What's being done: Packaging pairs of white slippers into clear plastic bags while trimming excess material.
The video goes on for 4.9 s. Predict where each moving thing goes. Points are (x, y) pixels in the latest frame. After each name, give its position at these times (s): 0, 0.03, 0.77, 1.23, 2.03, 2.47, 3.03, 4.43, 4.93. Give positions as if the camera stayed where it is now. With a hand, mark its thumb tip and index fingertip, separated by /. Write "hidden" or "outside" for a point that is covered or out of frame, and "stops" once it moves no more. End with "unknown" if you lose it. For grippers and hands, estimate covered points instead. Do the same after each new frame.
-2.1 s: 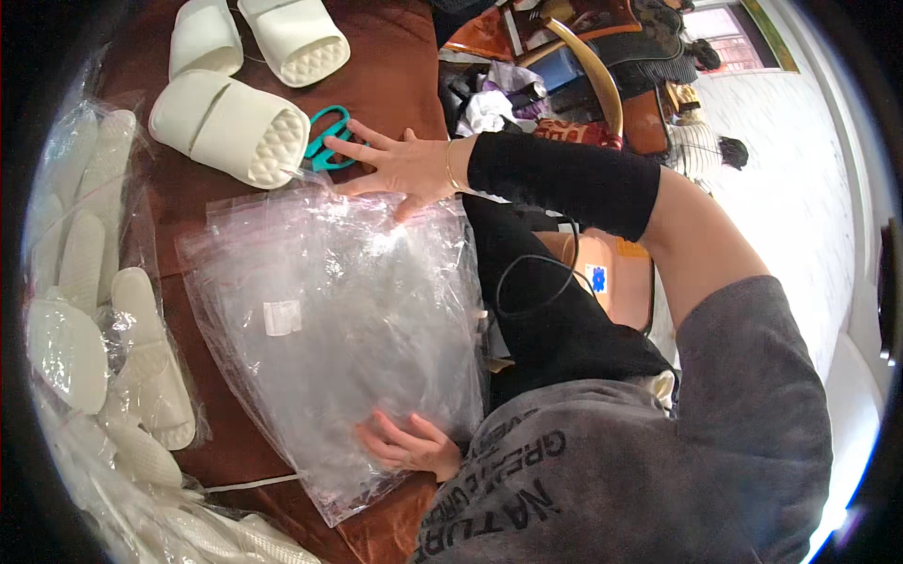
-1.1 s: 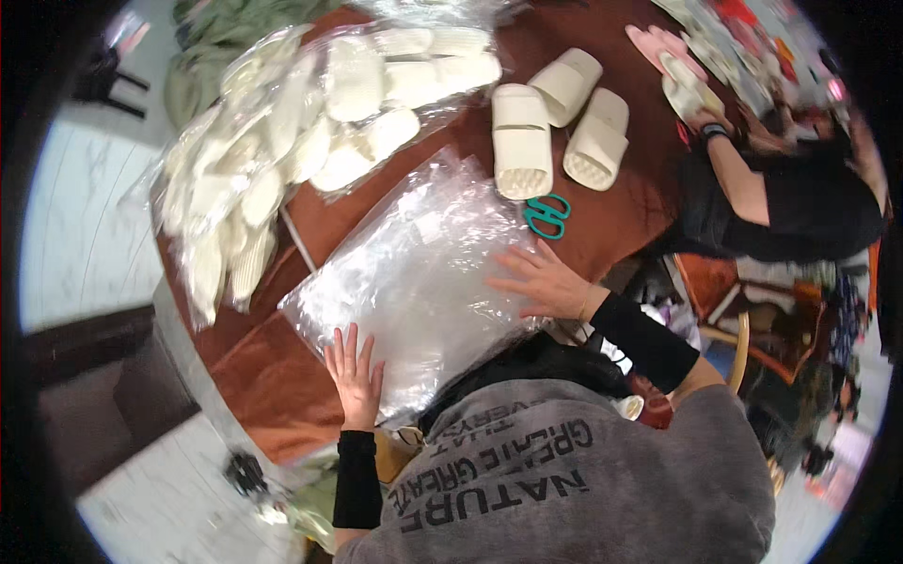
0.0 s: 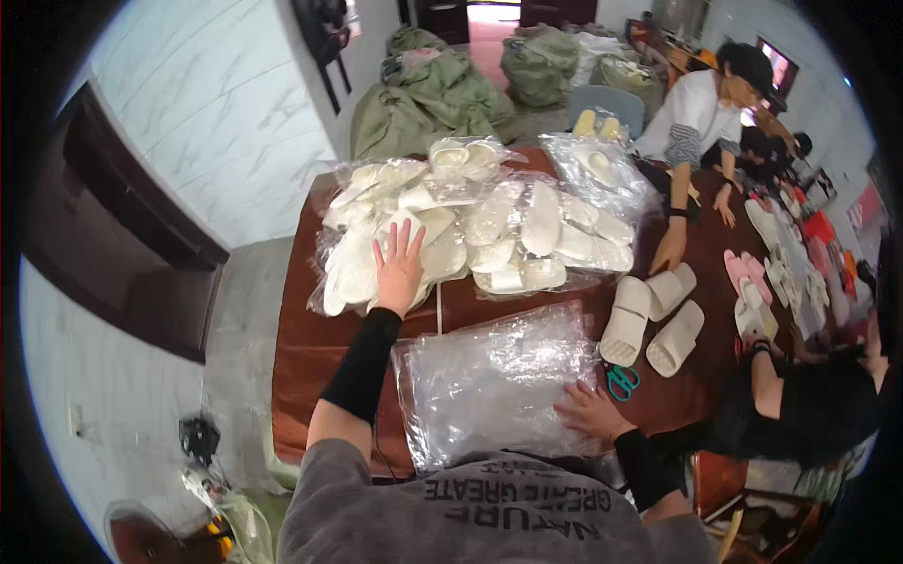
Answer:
pair of white slippers: hidden hidden (514, 363) (514, 363) (490, 360) (495, 371) (492, 378) (514, 376) (632, 320)
clear plastic bag: hidden hidden (518, 367) (538, 370) (509, 363) (526, 368) (525, 387) (508, 382) (500, 384)
left hand: (413, 267)/(417, 234) (413, 259)/(418, 230) (456, 410)/(456, 403) (451, 376)/(444, 367) (458, 360)/(462, 359) (459, 357)/(461, 354) (468, 363)/(468, 360) (439, 389)/(427, 364) (445, 401)/(434, 375)
right hand: (567, 426)/(558, 403) (567, 425)/(557, 403) (568, 421)/(559, 401) (601, 389)/(598, 379) (538, 342)/(541, 334) (542, 365)/(544, 349) (525, 385)/(525, 363) (543, 382)/(549, 361) (658, 338)/(661, 325)

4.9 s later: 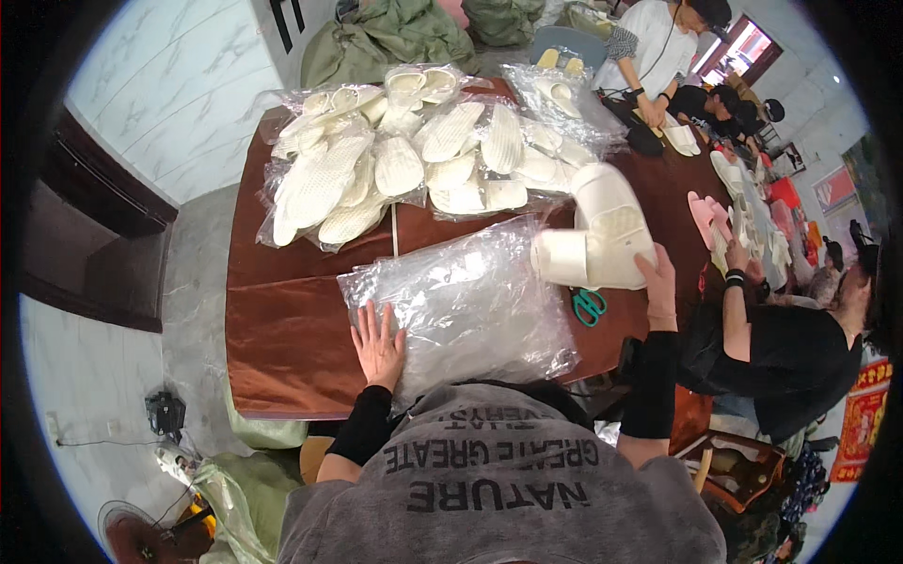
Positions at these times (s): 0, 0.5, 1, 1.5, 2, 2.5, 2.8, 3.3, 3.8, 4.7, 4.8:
teal-handled scissors: (587, 305) (587, 305) (587, 305) (587, 305) (576, 302) (575, 326) (586, 328) (484, 330) (495, 303) (556, 315) (556, 315)
pair of white slippers: (600, 240) (440, 286) (511, 288) (504, 290) (479, 306) stops
clear plastic bag: (463, 306) (444, 314) stops
left hand: (404, 331)/(390, 302) (399, 334)/(384, 306) (401, 332)/(385, 305) (391, 336)/(376, 304) (406, 337)/(402, 306) (400, 329)/(394, 301) (428, 338)/(440, 318) (426, 328)/(422, 326) (375, 347)/(374, 345) (303, 481)/(299, 487) (300, 481)/(294, 489)
right hand: (630, 256)/(631, 245) (501, 281)/(495, 260) (542, 293)/(546, 284) (546, 292)/(545, 280) (575, 297)/(577, 286) (584, 335)/(583, 306) (580, 341)/(585, 312) (493, 347)/(484, 323) (501, 310)/(492, 292) (515, 292)/(516, 286) (510, 294)/(509, 290)

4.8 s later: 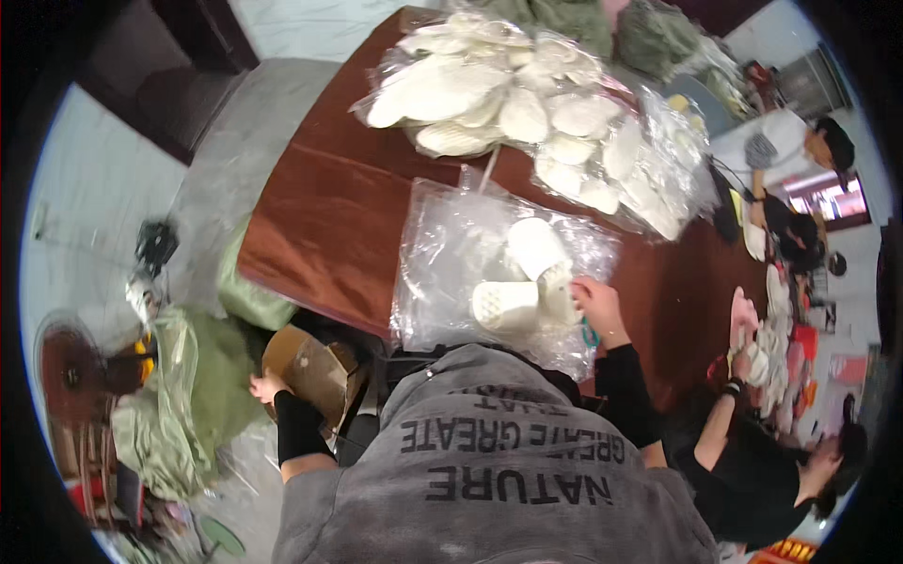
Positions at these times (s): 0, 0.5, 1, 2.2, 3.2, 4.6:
pair of white slippers: (528, 279) (532, 275) (544, 314) (604, 257) (761, 264) (761, 264)
pair of white slippers: hidden hidden hidden (609, 119) (599, 123) (511, 261)
clear plastic bag: hidden hidden hidden (609, 119) (603, 122) (507, 258)
left hand: (264, 363)/(254, 368) (467, 294)/(481, 270) (477, 311)/(487, 280) (471, 306)/(478, 269) (474, 303)/(477, 267) (467, 299)/(478, 270)
right hand: (574, 286)/(574, 283) (576, 254)/(562, 255) (605, 328)/(602, 330) (635, 305)/(634, 294) (633, 123)/(629, 112) (573, 269)/(569, 265)

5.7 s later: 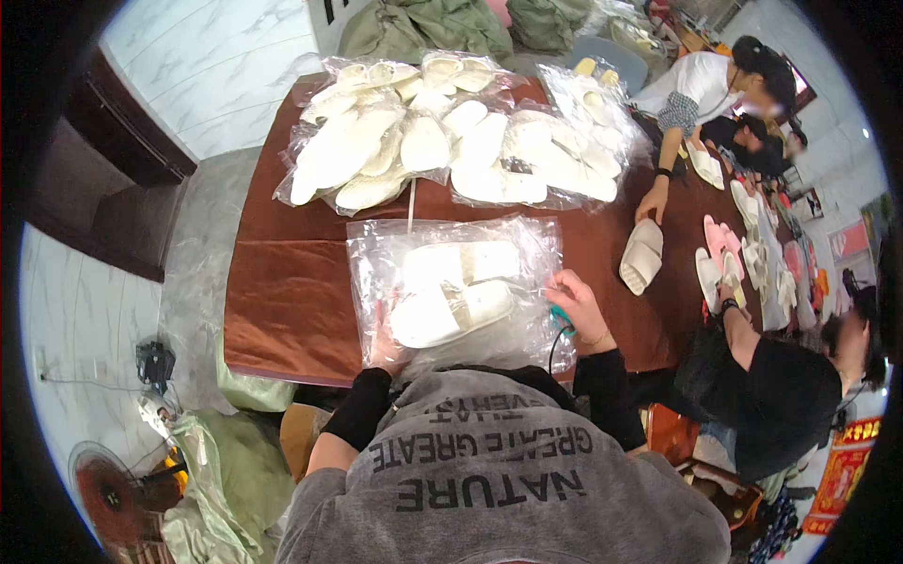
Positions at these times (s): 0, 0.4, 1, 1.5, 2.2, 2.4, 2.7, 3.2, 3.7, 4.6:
pair of white slippers: (456, 292) (459, 290) (452, 292) (480, 305) (459, 301) (449, 301) (445, 299) (484, 294) (472, 299) (464, 297)
clear plastic bag: (456, 292) (460, 289) (457, 293) (475, 301) (457, 298) (450, 299) (446, 297) (469, 294) (451, 300) (455, 296)
right hand: (549, 289)/(551, 282) (691, 269)/(677, 260) (540, 305)/(537, 303) (558, 318)/(550, 325) (506, 314)/(506, 309) (488, 329)/(489, 321) (475, 324)/(488, 316) (533, 316)/(535, 298) (519, 291)/(531, 267) (512, 289)/(534, 247)

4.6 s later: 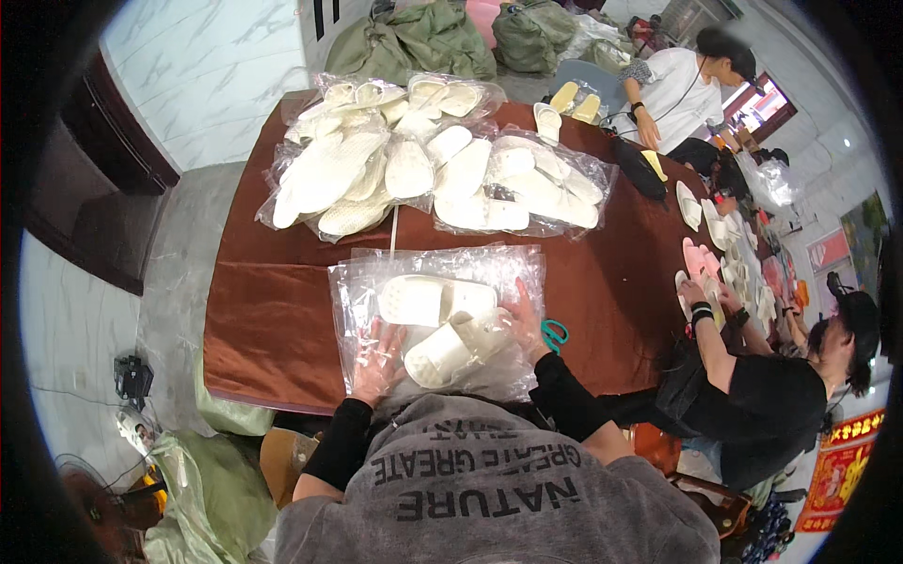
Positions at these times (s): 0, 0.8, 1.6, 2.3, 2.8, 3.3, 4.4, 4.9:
pair of white slippers: (447, 327) (420, 336) (464, 324) (493, 324) (612, 285) (632, 269) stops
pair of white slippers: (456, 159) (456, 159) (456, 159) (456, 159) (456, 159) (456, 159) (535, 276) (494, 317)
clear plastic bag: (437, 324) (421, 328) (458, 320) (451, 316) (443, 316) (443, 316) (443, 316) hidden
clear plastic bag: (456, 159) (456, 159) (456, 159) (456, 159) (456, 159) (456, 159) (503, 260) (456, 309)
left hand: (407, 369)/(405, 328) (374, 377)/(378, 349) (365, 371)/(359, 346) (385, 340)/(377, 310) stops
right hand: (495, 318)/(518, 277) (470, 324)/(475, 304) (509, 320)/(518, 305) (539, 319)/(546, 310) (644, 303)/(647, 300) (538, 236)/(538, 218) (454, 227)/(446, 217) (556, 286)/(553, 283)

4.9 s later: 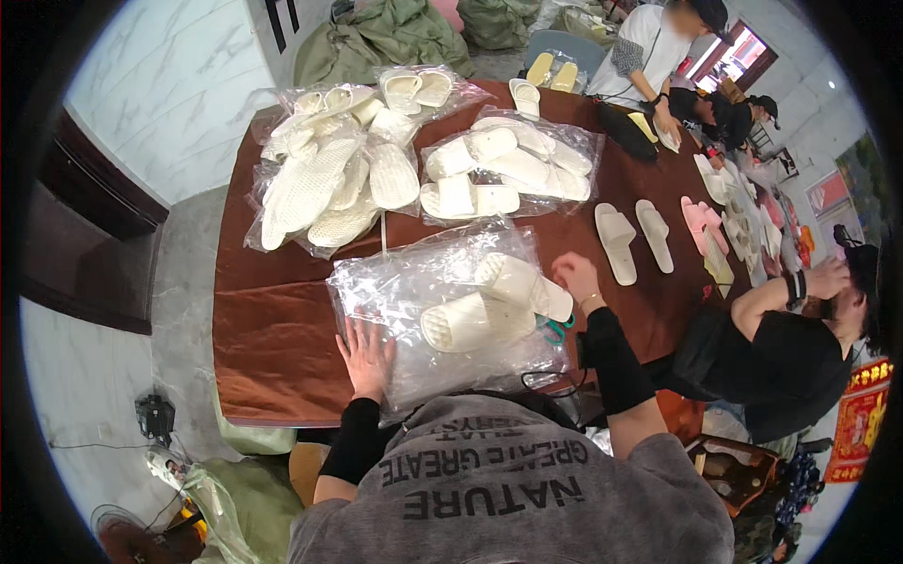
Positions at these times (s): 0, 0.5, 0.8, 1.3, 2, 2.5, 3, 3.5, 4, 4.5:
pair of white slippers: (494, 306) (452, 307) (456, 306) (445, 315) (444, 331) (489, 314) (588, 282) (446, 311) (453, 303) (453, 303)
clear plastic bag: (454, 303) (426, 306) (427, 305) (420, 314) (424, 323) (442, 316) stops
right hand: (553, 265)/(549, 263) (505, 316)/(501, 305) (504, 302)/(510, 278) (492, 312)/(493, 298) (485, 340)/(481, 324) (530, 330)/(520, 314) (613, 292)/(612, 277) (495, 311)/(501, 300) (557, 313)/(559, 308) (548, 323)/(549, 312)

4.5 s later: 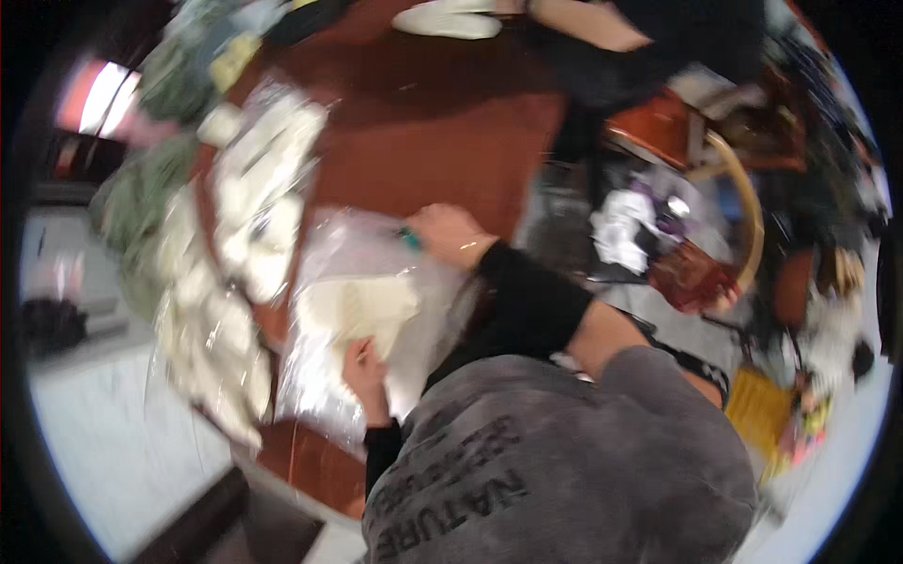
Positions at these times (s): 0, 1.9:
teal-handled scissors: (411, 237) (366, 320)
left hand: (368, 341)/(365, 332) (342, 349)/(351, 344)
right hand: (424, 236)/(415, 225) (402, 310)/(360, 291)

